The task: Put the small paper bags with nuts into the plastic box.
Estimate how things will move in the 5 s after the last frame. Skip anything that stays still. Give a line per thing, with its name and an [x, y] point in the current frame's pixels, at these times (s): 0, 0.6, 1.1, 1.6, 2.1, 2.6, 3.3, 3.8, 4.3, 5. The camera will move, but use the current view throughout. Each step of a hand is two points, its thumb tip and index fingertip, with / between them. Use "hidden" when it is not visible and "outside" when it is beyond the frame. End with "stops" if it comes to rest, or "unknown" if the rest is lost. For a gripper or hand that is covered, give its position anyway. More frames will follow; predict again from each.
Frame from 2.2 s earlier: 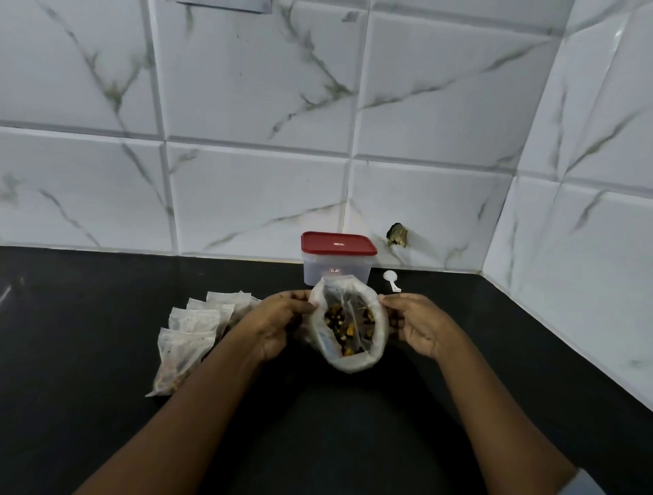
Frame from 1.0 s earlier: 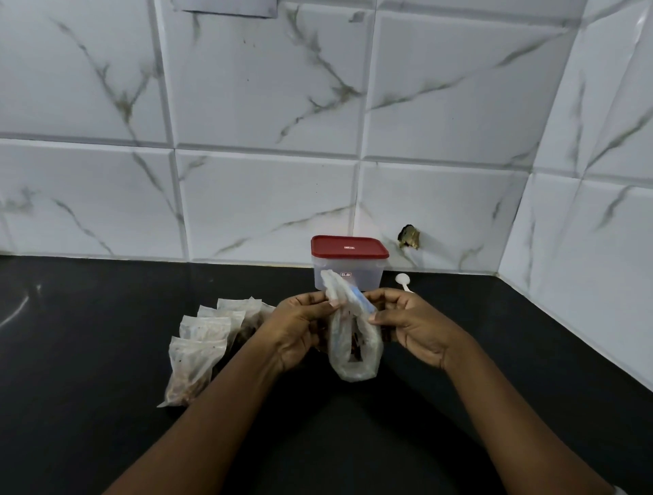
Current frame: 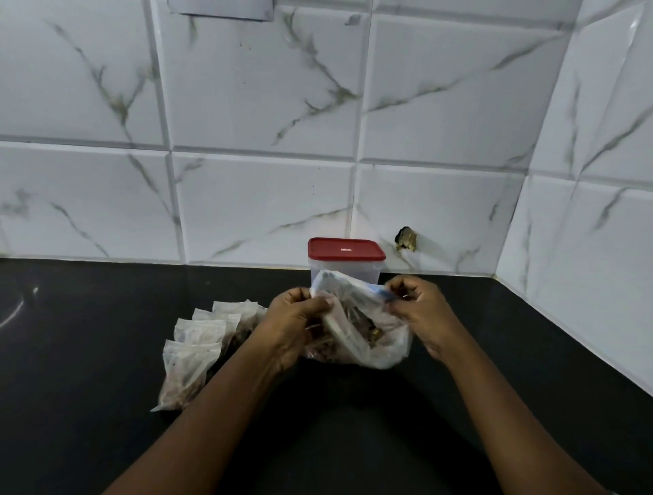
large clear zip bag of nuts with blue seal: [357, 322] [353, 313] [354, 316] [354, 315] [347, 316] [354, 315] [352, 312] [358, 316] [357, 312] [354, 304]
left hand: [331, 306]/[324, 305] [299, 304]/[294, 303] [331, 300]/[316, 300] [286, 297]/[284, 290] [327, 294]/[330, 292] [324, 285]/[336, 288] [278, 302]/[276, 300] [334, 296]/[332, 289] [305, 298]/[301, 300] [324, 291]/[316, 283]
right hand: [389, 309]/[381, 294] [400, 291]/[407, 284] [380, 303]/[379, 281] [423, 285]/[419, 278] [372, 298]/[363, 289] [380, 290]/[372, 279] [424, 281]/[416, 265] [379, 297]/[378, 294] [411, 284]/[407, 278] [386, 281]/[384, 255]

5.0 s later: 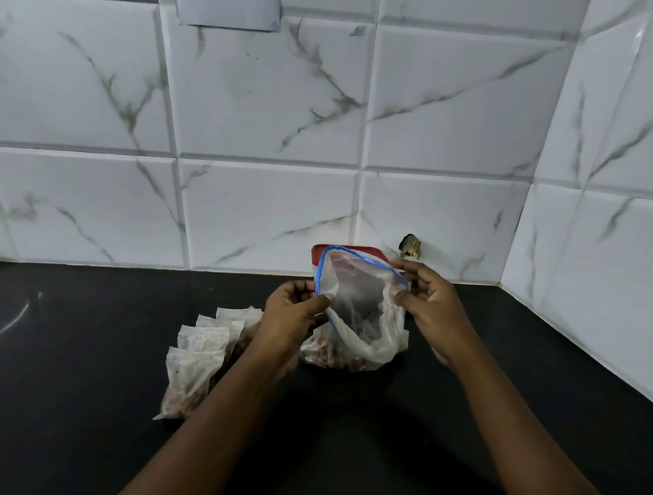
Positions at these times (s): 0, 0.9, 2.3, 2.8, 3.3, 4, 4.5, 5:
large clear zip bag of nuts with blue seal: [358, 312] [359, 305] [358, 306] [385, 309] [356, 299] [365, 302] [346, 318] [346, 290]
left hand: [328, 300]/[320, 291] [305, 288]/[313, 272] [286, 264]/[276, 242] [396, 293]/[388, 259] [386, 234]/[370, 248] [406, 247]/[397, 230] [343, 229]/[334, 214] [382, 209]/[375, 218]
right hand: [390, 289]/[388, 264] [425, 280]/[416, 257] [445, 259]/[445, 255] [424, 268]/[431, 256] [404, 341]/[401, 338] [411, 297]/[406, 286] [405, 289]/[419, 267] [406, 297]/[390, 312]

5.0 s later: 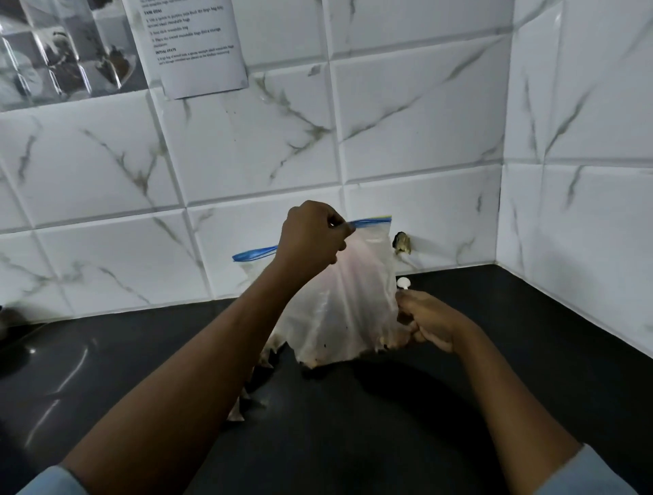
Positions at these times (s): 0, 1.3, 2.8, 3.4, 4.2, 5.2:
large clear zip bag of nuts with blue seal: [335, 296] [342, 305] [361, 272] [352, 276] [359, 356] [361, 361]
left hand: [347, 227]/[343, 235] [365, 228]/[357, 233] [330, 208]/[336, 198] [308, 225]/[309, 218] [326, 403]/[324, 407] [371, 360]/[352, 329]
right hand: [390, 292]/[380, 307] [389, 242]/[398, 215] [368, 185]/[362, 197] [396, 198]/[388, 206] [413, 381]/[409, 380] [366, 376]/[356, 341]

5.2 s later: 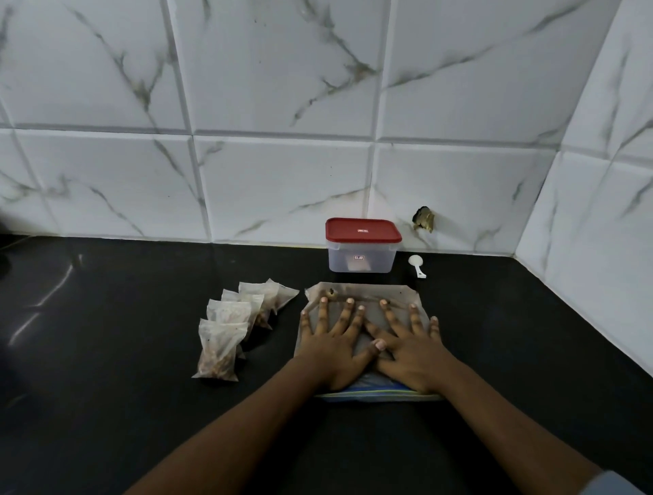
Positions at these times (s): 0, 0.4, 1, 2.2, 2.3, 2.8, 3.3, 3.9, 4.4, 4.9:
left hand: [378, 342]/[361, 304] [376, 344]/[361, 312] [345, 326]/[345, 323] [358, 372]/[360, 368] [358, 371]/[359, 365] [359, 372]/[355, 372] [359, 374]/[354, 379] [359, 375]/[353, 376] [354, 372]/[349, 372] [356, 382]/[349, 376]
right hand: [369, 355]/[362, 318] [369, 349]/[370, 313] [401, 322]/[393, 305] [384, 384]/[373, 378] [378, 388]/[373, 382] [378, 386]/[371, 385] [376, 387]/[372, 390] [376, 387]/[369, 382] [380, 387]/[368, 383] [377, 381]/[370, 376]

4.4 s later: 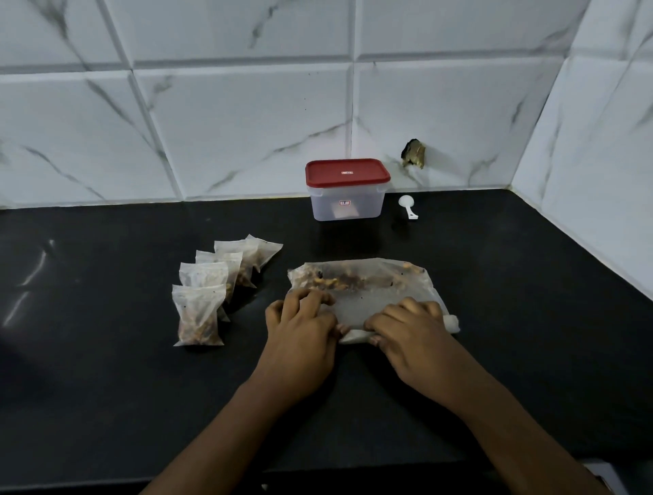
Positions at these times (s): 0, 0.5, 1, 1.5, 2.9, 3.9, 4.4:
large clear zip bag of nuts with blue seal: [364, 296] [363, 297] [366, 308] [370, 312] [365, 317] [483, 249] [480, 279]
left hand: [346, 324]/[342, 325] [349, 334]/[341, 329] [350, 336]/[344, 330] [356, 338]/[344, 318] [336, 319]/[340, 293] [441, 232]/[453, 218] [447, 266]/[456, 261]
right hand: [375, 338]/[362, 334] [371, 332]/[364, 326] [374, 335]/[364, 337] [381, 333]/[368, 337] [373, 335]/[372, 296] [512, 301]/[483, 259] [470, 318]/[475, 272]

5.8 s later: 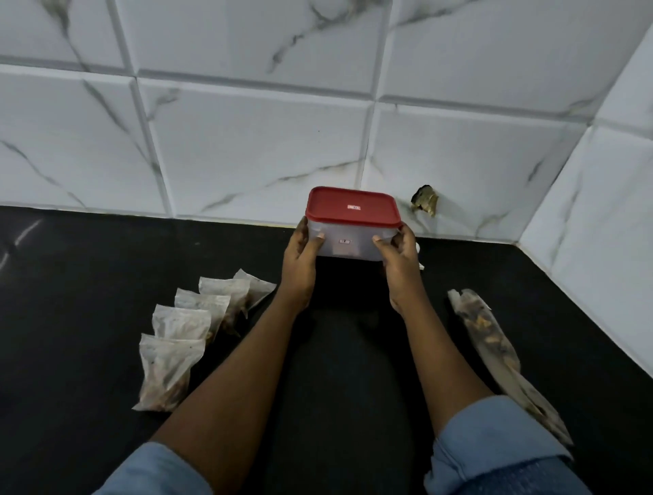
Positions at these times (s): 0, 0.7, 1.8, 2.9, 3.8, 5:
large clear zip bag of nuts with blue seal: [504, 362] [504, 362] [504, 362] [504, 362] [493, 344] [375, 230]
clear plastic box: [351, 238] [363, 348] [367, 344] [366, 331] stops
red plastic lid: [353, 207] [365, 297] [366, 290] [397, 259] [363, 427] [364, 441]
left hand: [325, 238]/[320, 221] [332, 341]/[312, 311] [426, 313]/[394, 309] [314, 228]/[320, 237] [315, 364]/[295, 375] [358, 265]/[359, 205]
right hand: [373, 238]/[388, 220] [401, 336]/[416, 308] [399, 328]/[411, 315] [477, 320]/[508, 293] [494, 348]/[512, 339] [427, 236]/[414, 220]

